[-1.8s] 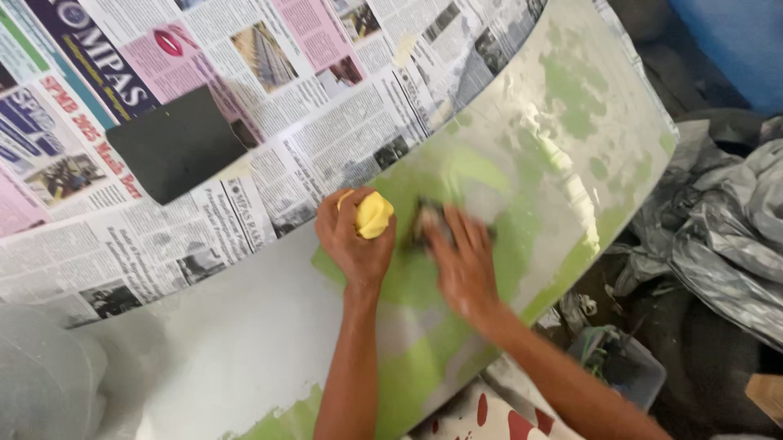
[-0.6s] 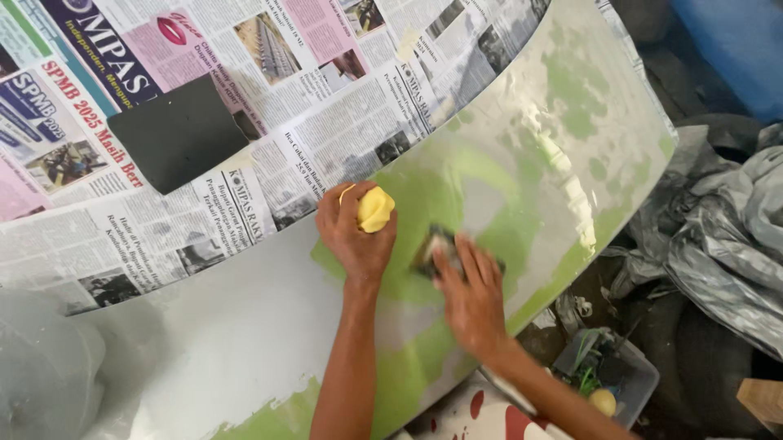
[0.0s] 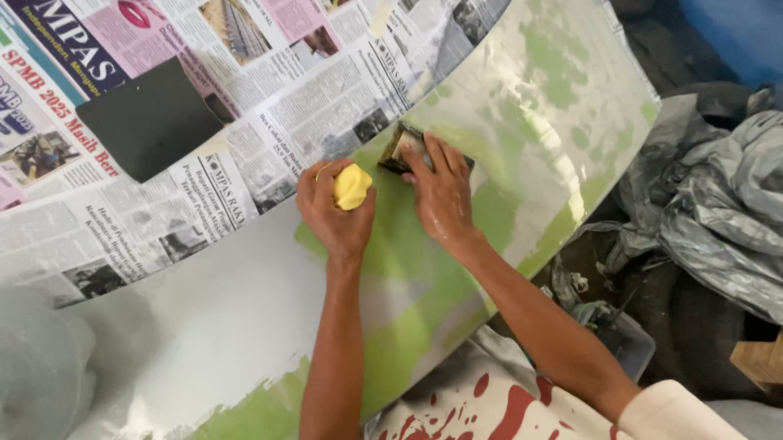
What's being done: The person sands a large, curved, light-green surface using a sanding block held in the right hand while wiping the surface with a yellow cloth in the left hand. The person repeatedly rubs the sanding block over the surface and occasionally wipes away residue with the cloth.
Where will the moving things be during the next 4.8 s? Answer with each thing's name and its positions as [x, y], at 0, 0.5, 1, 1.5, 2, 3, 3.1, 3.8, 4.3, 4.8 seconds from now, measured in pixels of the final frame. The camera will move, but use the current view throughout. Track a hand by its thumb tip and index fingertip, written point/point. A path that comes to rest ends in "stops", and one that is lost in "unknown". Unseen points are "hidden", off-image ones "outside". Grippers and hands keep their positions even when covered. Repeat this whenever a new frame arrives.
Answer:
sanding block with sandpaper: [423, 156] [413, 199] [447, 232] [448, 231] [441, 202] [432, 231] [426, 169] [422, 240] [424, 205] [423, 146]
yellow cloth: [350, 187] [342, 209] [496, 163] [475, 116] [455, 72] [503, 124] [485, 112] [491, 63] [484, 59] [488, 70]
left hand: [366, 188]/[347, 168] [363, 205]/[345, 183] [500, 261]/[474, 165] [436, 257]/[454, 206] [450, 220]/[441, 180] [445, 254]/[442, 216] [440, 189]/[436, 155] [438, 249]/[432, 214] [442, 225]/[436, 190] [442, 166]/[431, 133]
right hand: [412, 185]/[409, 158] [392, 212]/[395, 187] [477, 180]/[469, 137] [458, 150]/[454, 128] [447, 106]/[464, 54] [494, 123]/[519, 100] [475, 121]/[508, 90] [476, 68]/[503, 57] [479, 69]/[501, 59] [484, 73]/[504, 62]

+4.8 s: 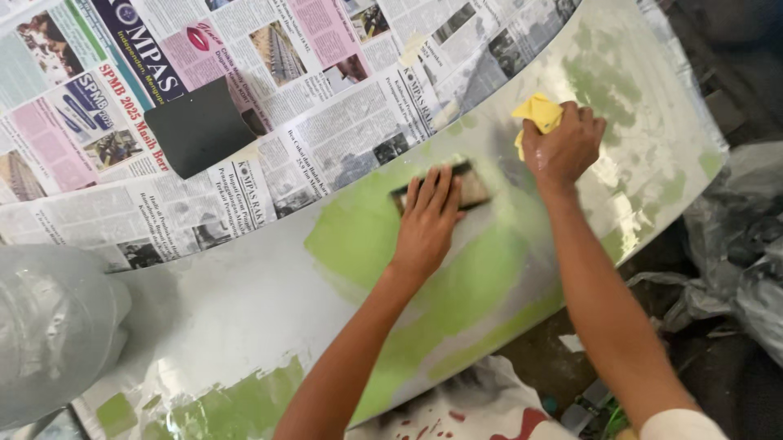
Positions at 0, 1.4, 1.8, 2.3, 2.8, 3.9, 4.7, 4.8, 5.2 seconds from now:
sanding block with sandpaper: [442, 192] [428, 237] [426, 233] [423, 288] [432, 260] [428, 221] [405, 208] [407, 279] [400, 258]
left hand: [461, 213]/[454, 180] [442, 259]/[439, 226] [438, 254]/[437, 220] [439, 309]/[436, 271] [449, 280]/[446, 244] [447, 247]/[439, 212] [422, 232]/[413, 201] [424, 301]/[416, 266] [415, 285]/[407, 251]
right hand: [533, 119]/[556, 110] [534, 127]/[560, 114] [533, 126]/[562, 111] [533, 121]/[558, 112] [531, 122]/[556, 111] [523, 132]/[555, 115] [526, 134]/[558, 118] [524, 133]/[555, 117] [530, 132]/[558, 113]

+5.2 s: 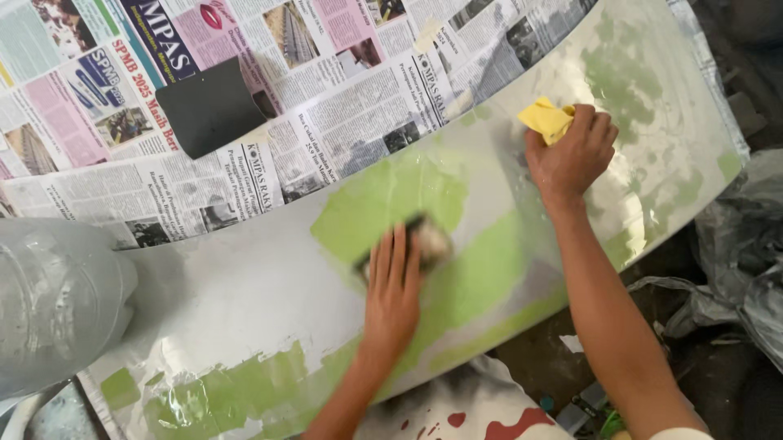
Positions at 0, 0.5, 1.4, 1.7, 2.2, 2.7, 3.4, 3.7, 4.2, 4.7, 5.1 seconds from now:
sanding block with sandpaper: [404, 251] [407, 190] [446, 200] [435, 252] [445, 226] [451, 188] [445, 241] [435, 256] [437, 229] [427, 207] [432, 213]
yellow cloth: [546, 120] [547, 118] [549, 121] [549, 119] [552, 127] [551, 129] [510, 157] stops
left hand: [418, 278]/[412, 244] [432, 211]/[415, 178] [463, 225]/[460, 189] [455, 277]/[453, 240] [464, 251]/[459, 215] [465, 219]/[462, 184] [451, 263]/[458, 229] [428, 273]/[432, 244] [368, 220]/[367, 202] [357, 222]/[358, 201] [362, 226]/[365, 203]
right hand: [541, 132]/[571, 113] [540, 130]/[572, 112] [542, 133]/[573, 120] [542, 131]/[574, 115] [543, 138]/[576, 122] [543, 136]/[573, 121] [499, 202]/[501, 134] [442, 287]/[434, 224] [423, 251]/[433, 215] [416, 229]/[421, 192] [420, 234]/[426, 198]

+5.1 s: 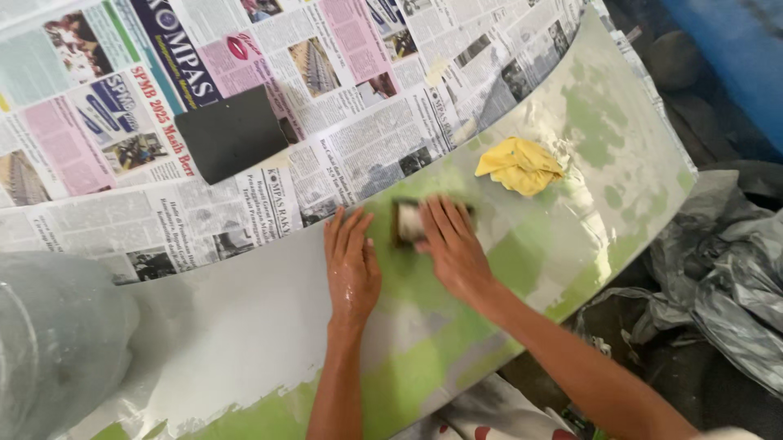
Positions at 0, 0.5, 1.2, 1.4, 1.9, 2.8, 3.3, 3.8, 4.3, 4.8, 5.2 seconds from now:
sanding block with sandpaper: [432, 222] [422, 206] [435, 193] [450, 278] [462, 264] [463, 270] [460, 206] [476, 196] [479, 231] [461, 257] [451, 251]
left hand: [365, 240]/[368, 217] [364, 244]/[368, 217] [368, 240]/[370, 217] [372, 240]/[371, 218] [382, 241]/[378, 221] [383, 237]/[378, 218] [383, 236]/[376, 217] [394, 239]/[387, 219] [396, 241]/[389, 222] [474, 278]/[461, 236] [498, 286]/[495, 263]
right hand: [421, 245]/[425, 208] [417, 230]/[421, 194] [419, 215]/[428, 177] [436, 291]/[439, 255] [443, 272]/[452, 242] [445, 278]/[454, 241] [445, 229]/[454, 197] [466, 224]/[476, 194] [467, 257]/[475, 226] [451, 272]/[452, 236] [456, 256]/[463, 230]

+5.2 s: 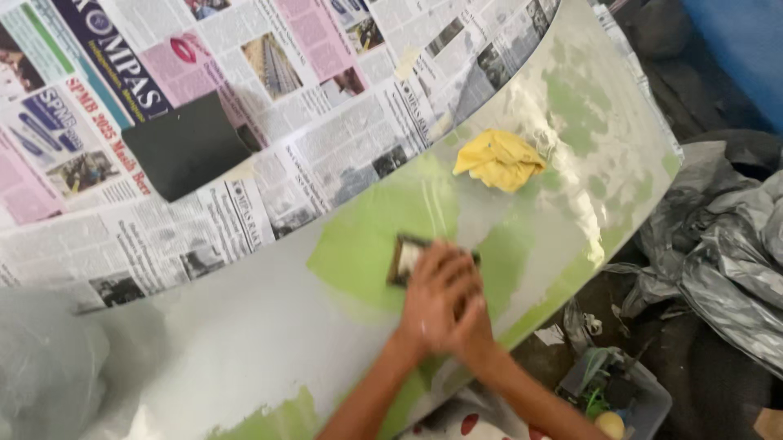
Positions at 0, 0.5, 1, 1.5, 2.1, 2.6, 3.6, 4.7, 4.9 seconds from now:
sanding block with sandpaper: [432, 265] [424, 232] [421, 217] [429, 263] [421, 223] [426, 250] [435, 233] [430, 207] [429, 200]
left hand: [477, 304]/[474, 280] [475, 267]/[468, 243] [421, 248]/[420, 201] [425, 287]/[425, 242] [413, 244]/[409, 209] [416, 274]/[416, 238] [418, 289]/[427, 252] [392, 184]/[413, 172] [389, 186]/[415, 156]
right hand: [438, 266]/[444, 239] [426, 264]/[430, 233] [421, 239]/[426, 212] [442, 278]/[434, 244] [443, 239]/[427, 208] [442, 268]/[432, 235] [449, 278]/[441, 247] [441, 233]/[447, 198] [441, 224]/[443, 194]

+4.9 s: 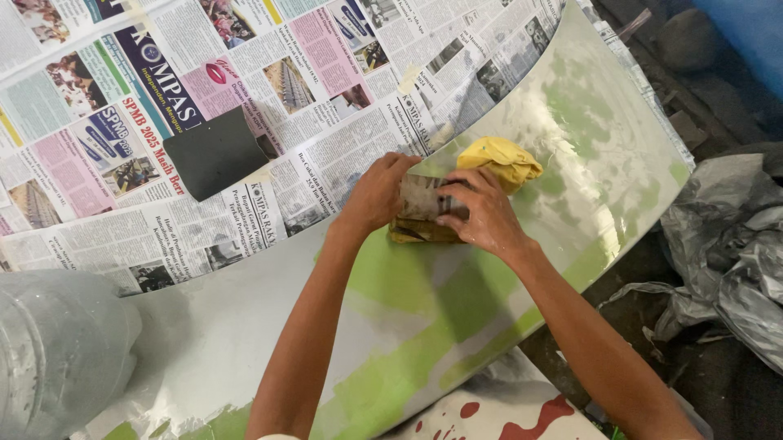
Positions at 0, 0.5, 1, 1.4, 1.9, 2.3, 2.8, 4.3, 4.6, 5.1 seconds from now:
sanding block with sandpaper: [429, 200] [430, 215] [437, 213] [440, 213] [443, 231] [440, 224] [407, 227] [415, 268] [434, 216] [421, 223]
left hand: [392, 189]/[416, 160] [412, 221]/[413, 196] [412, 241]/[416, 209] [419, 233]/[416, 207] [419, 251]/[417, 229] [414, 247]/[375, 184] [396, 223]/[430, 208] [431, 292]/[419, 233] [425, 260]/[371, 184] [416, 249]/[417, 197]
right hand: [441, 223]/[441, 195] [438, 244]/[446, 211] [454, 244]/[451, 200] [454, 243]/[450, 207] [450, 256]/[454, 231] [458, 240]/[466, 236] [417, 260]/[422, 231] [418, 315]/[427, 261] [436, 251]/[441, 212] [426, 249]/[422, 212]

